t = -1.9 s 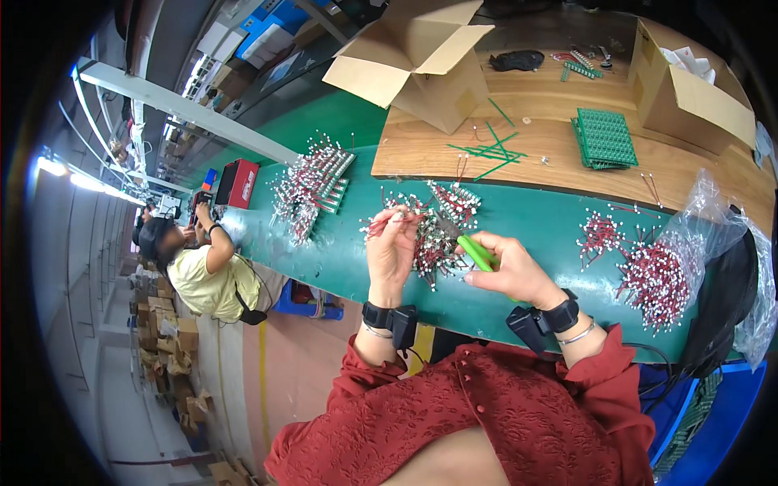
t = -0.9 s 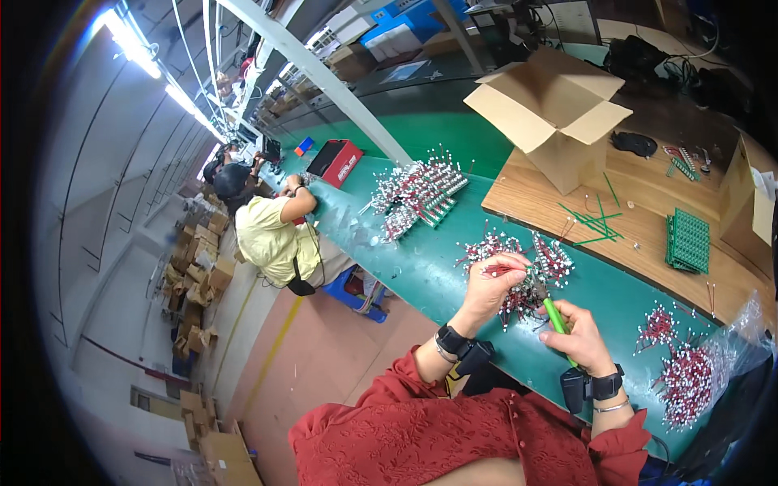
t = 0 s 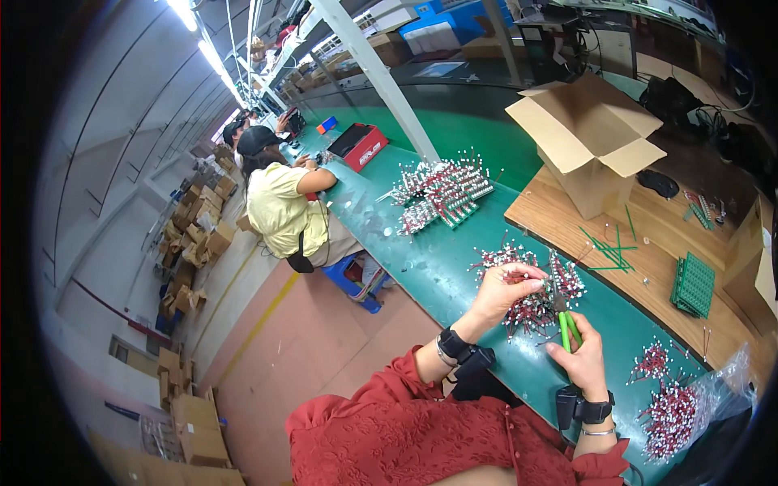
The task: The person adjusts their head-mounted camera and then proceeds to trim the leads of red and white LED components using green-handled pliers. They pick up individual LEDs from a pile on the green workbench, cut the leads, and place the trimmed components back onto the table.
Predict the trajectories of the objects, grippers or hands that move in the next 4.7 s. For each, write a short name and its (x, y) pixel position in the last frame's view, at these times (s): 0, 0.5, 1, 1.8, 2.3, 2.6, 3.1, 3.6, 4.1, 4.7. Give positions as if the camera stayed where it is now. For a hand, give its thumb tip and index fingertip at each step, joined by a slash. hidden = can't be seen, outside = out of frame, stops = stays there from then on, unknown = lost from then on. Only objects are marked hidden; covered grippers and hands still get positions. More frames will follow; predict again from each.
LED board strip with red wires: (528, 278) (526, 278) (528, 279) (524, 288) (513, 269) (501, 269) (522, 288) (503, 269) (525, 284) (527, 292)
left hand: (537, 285)/(540, 279) (539, 282)/(542, 277) (538, 283)/(541, 277) (535, 295)/(536, 287) (517, 267)/(518, 262) (510, 270)/(506, 265) (529, 293)/(529, 286) (508, 268)/(506, 265) (531, 291)/(532, 281) (534, 297)/(536, 292)
right hand: (547, 347)/(561, 316) (547, 349)/(560, 317) (549, 350)/(563, 317) (543, 352)/(556, 322) (552, 352)/(551, 329) (553, 347)/(571, 314) (540, 351)/(555, 318) (543, 352)/(559, 320) (540, 350)/(556, 315) (543, 352)/(553, 324)

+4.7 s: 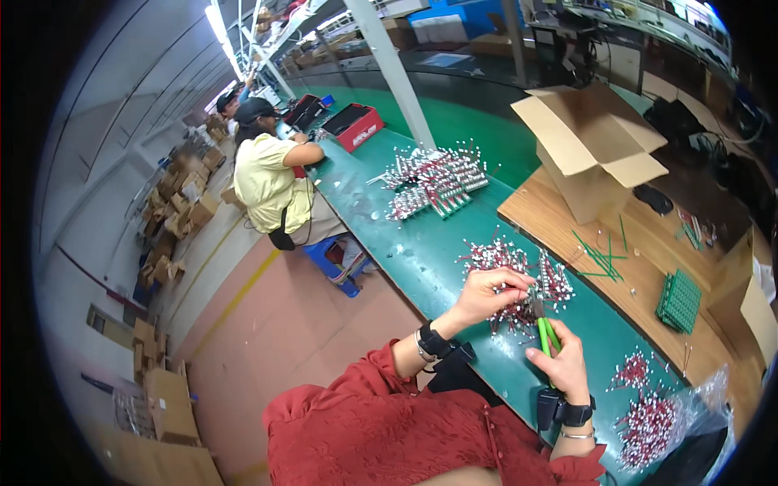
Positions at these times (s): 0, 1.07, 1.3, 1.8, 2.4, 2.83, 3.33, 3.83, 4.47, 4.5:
green-handled pliers: (545, 328) (540, 322) (532, 325) (532, 327) (534, 316) (579, 292) (588, 272) (590, 260) (574, 267) (573, 269)
LED board strip with red wires: (515, 289) (497, 273) (506, 281) (507, 286) (497, 272) hidden hidden hidden hidden hidden
LED board strip with red wires: hidden hidden hidden hidden hidden hidden hidden (540, 269) (512, 232) (511, 232)
LED board strip with red wires: hidden hidden hidden hidden hidden hidden (535, 273) (541, 285) (523, 294) (523, 294)
pile of loose red and white LED pieces: (514, 315) (514, 315) (514, 315) (514, 315) (514, 315) (506, 296) (487, 274) (474, 256) hidden hidden
left hand: (522, 295)/(524, 290) (503, 279)/(504, 271) (508, 286)/(512, 279) (506, 292)/(512, 288) (492, 278)/(500, 267) (527, 331)/(542, 300) (499, 298)/(512, 275) (538, 298)/(543, 241) (504, 240)/(508, 229) (501, 239)/(505, 227)
right hand: (527, 351)/(538, 324) (530, 348)/(550, 315) (522, 353)/(539, 320) (520, 354)/(536, 325) (528, 343)/(546, 311) (558, 320)/(580, 289) (572, 288)/(582, 269) (568, 277)/(580, 253) (553, 282)/(569, 259) (551, 284)/(567, 261)

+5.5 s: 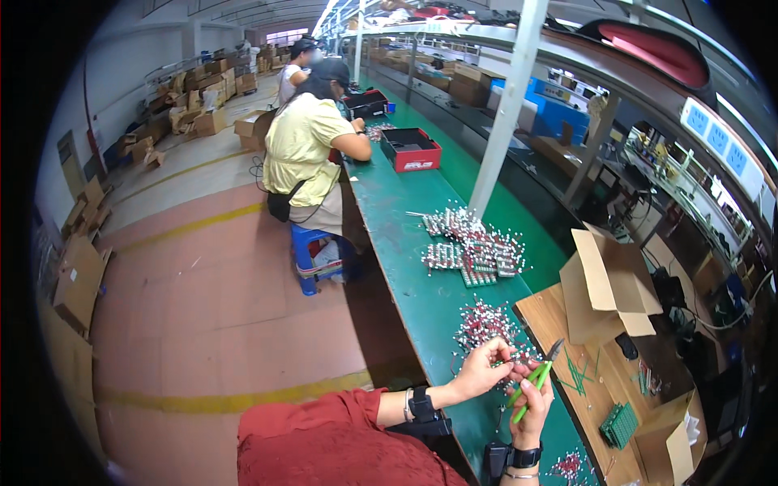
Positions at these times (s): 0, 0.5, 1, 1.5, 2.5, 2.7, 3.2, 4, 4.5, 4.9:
green-handled pliers: (537, 377) (518, 388) (527, 395) (519, 397) (503, 400) (502, 399) (498, 400) (507, 396) (503, 402) (500, 404)
LED board strip with red wires: (515, 363) (506, 380) (503, 394) (476, 373) (481, 347) (488, 355) (486, 358) (473, 339) (488, 358) (489, 354)
left hand: (513, 364)/(508, 359) (506, 383)/(505, 376) (496, 401)/(504, 393) (488, 395)/(489, 390) (492, 357)/(496, 349) (495, 365)/(501, 358) (491, 371)/(498, 364) (481, 345)/(484, 337) (493, 369)/(498, 363) (495, 366)/(498, 360)
right hand: (524, 382)/(530, 362) (499, 394)/(518, 370) (516, 406)/(515, 386) (523, 411)/(515, 385) (487, 417)/(502, 395) (486, 420)/(503, 395) (485, 419)/(501, 396) (497, 417)/(517, 393) (488, 418)/(504, 394) (487, 423)/(491, 400)

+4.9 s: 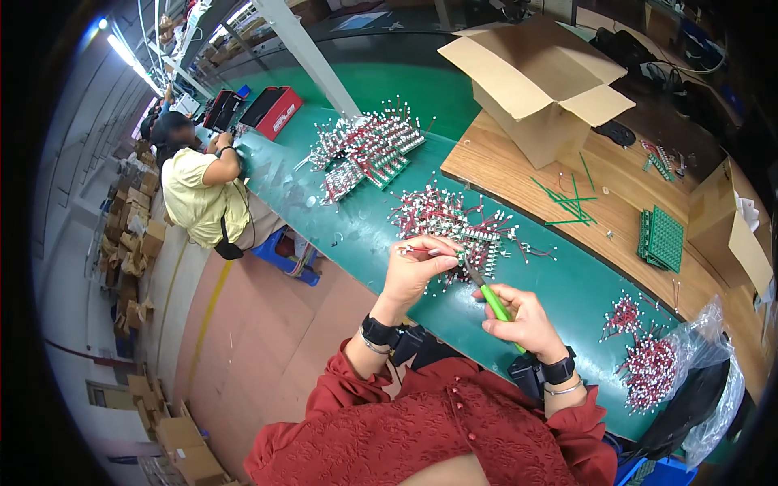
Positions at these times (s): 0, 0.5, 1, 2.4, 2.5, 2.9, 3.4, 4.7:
green-handled pliers: (490, 296) (491, 275) (486, 290) (492, 293) (493, 299) (496, 279) (489, 287) (484, 290)
LED board strip with red wires: (436, 253) (426, 245) (437, 255) (442, 255) (440, 252) (420, 240) (440, 252) (436, 251)
left hand: (453, 260)/(450, 252) (440, 249)/(438, 238) (452, 262)/(450, 256) (457, 262)/(458, 255) (454, 260)/(453, 251) (435, 243)/(435, 235) (457, 259)/(455, 248) (449, 260)/(449, 252)
right hand: (485, 328)/(478, 296) (488, 306)/(501, 266) (482, 325)/(481, 289) (484, 324)/(483, 294) (485, 329)/(478, 298) (490, 307)/(503, 267) (482, 318)/(488, 280) (477, 322)/(478, 292)

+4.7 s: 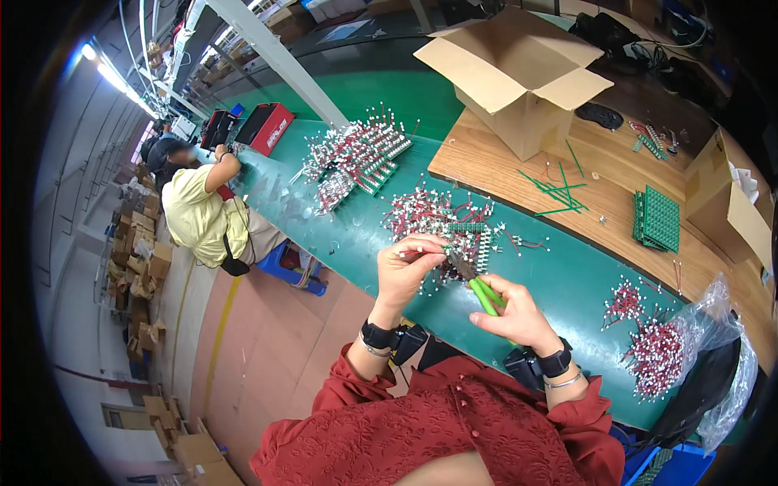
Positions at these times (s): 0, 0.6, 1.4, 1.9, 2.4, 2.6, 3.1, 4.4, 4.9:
green-handled pliers: (478, 286) (475, 277) (478, 285) (470, 277) (472, 266) (501, 260) (512, 254) (484, 284) (490, 279)
LED board strip with red wires: (467, 224) (467, 224) (467, 224) (467, 224) (467, 224) (480, 222) (452, 196) (449, 217) (454, 243)
left hand: (441, 258)/(440, 250) (435, 249)/(434, 240) (440, 256)/(443, 253) (438, 254)/(432, 229) (424, 228)/(423, 207) (466, 234)/(474, 218) (448, 206)/(445, 197) (436, 222)/(434, 203) (438, 238)/(440, 224)
right hand: (472, 318)/(472, 288) (472, 311)/(480, 268) (472, 315)/(473, 281) (467, 308)/(477, 267) (466, 299)/(482, 258) (486, 285)/(509, 247) (492, 281)/(515, 244) (470, 302)/(464, 282) (481, 297)/(470, 274)

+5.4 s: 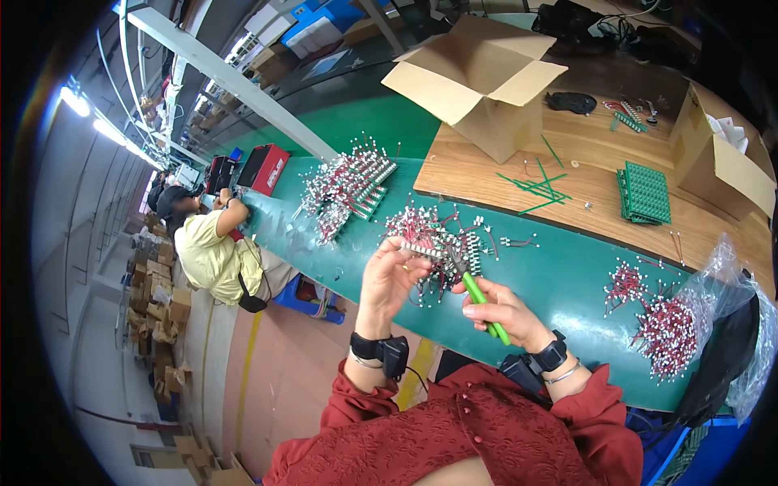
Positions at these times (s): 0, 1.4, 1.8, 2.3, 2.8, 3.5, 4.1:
green-handled pliers: (474, 290) (484, 284) (482, 272) (478, 278) (477, 282) (486, 274) (485, 290)
left hand: (403, 249)/(406, 240) (434, 243)/(435, 238) (423, 240)/(423, 231) (441, 252)/(438, 241) (438, 255)/(435, 250) (445, 246)/(443, 238) (442, 253)/(438, 245)
right hand: (466, 311)/(457, 294) (479, 304)/(472, 289) (478, 302)/(491, 265) (469, 310)/(474, 278) (471, 315)/(472, 285) (473, 307)/(482, 265) (475, 315)/(469, 290)

